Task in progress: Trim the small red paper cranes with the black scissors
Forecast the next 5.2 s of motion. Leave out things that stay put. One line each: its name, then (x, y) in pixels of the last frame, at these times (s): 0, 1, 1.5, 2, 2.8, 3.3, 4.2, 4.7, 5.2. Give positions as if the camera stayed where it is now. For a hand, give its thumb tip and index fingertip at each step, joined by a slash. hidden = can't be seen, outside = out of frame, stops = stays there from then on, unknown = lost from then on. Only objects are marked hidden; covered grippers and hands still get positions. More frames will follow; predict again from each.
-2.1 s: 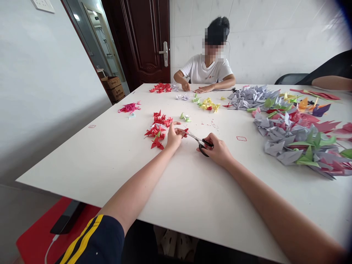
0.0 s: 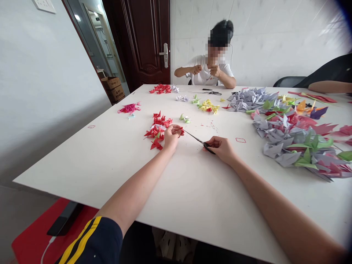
black-handled scissors: (202, 143) (205, 136) (204, 137) (202, 140) (202, 141) (204, 140) (203, 141) (203, 142) (204, 144)
right hand: (204, 148)/(207, 146) (204, 141)/(210, 142) (203, 143)/(211, 141) (204, 145)/(208, 143) (202, 145)/(207, 145) (202, 144)/(208, 144) (202, 146)/(208, 145) (202, 146)/(208, 145) (204, 150)/(211, 148)

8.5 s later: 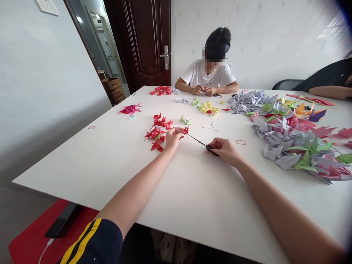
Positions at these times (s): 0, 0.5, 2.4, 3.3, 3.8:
black-handled scissors: (205, 145) (206, 145) hidden (225, 127) (219, 118)
small red paper crane: (185, 131) (185, 131) (214, 129) (206, 122) (203, 112)
left hand: (185, 134)/(184, 131) (183, 134)/(184, 131) (176, 135)/(181, 131) stops

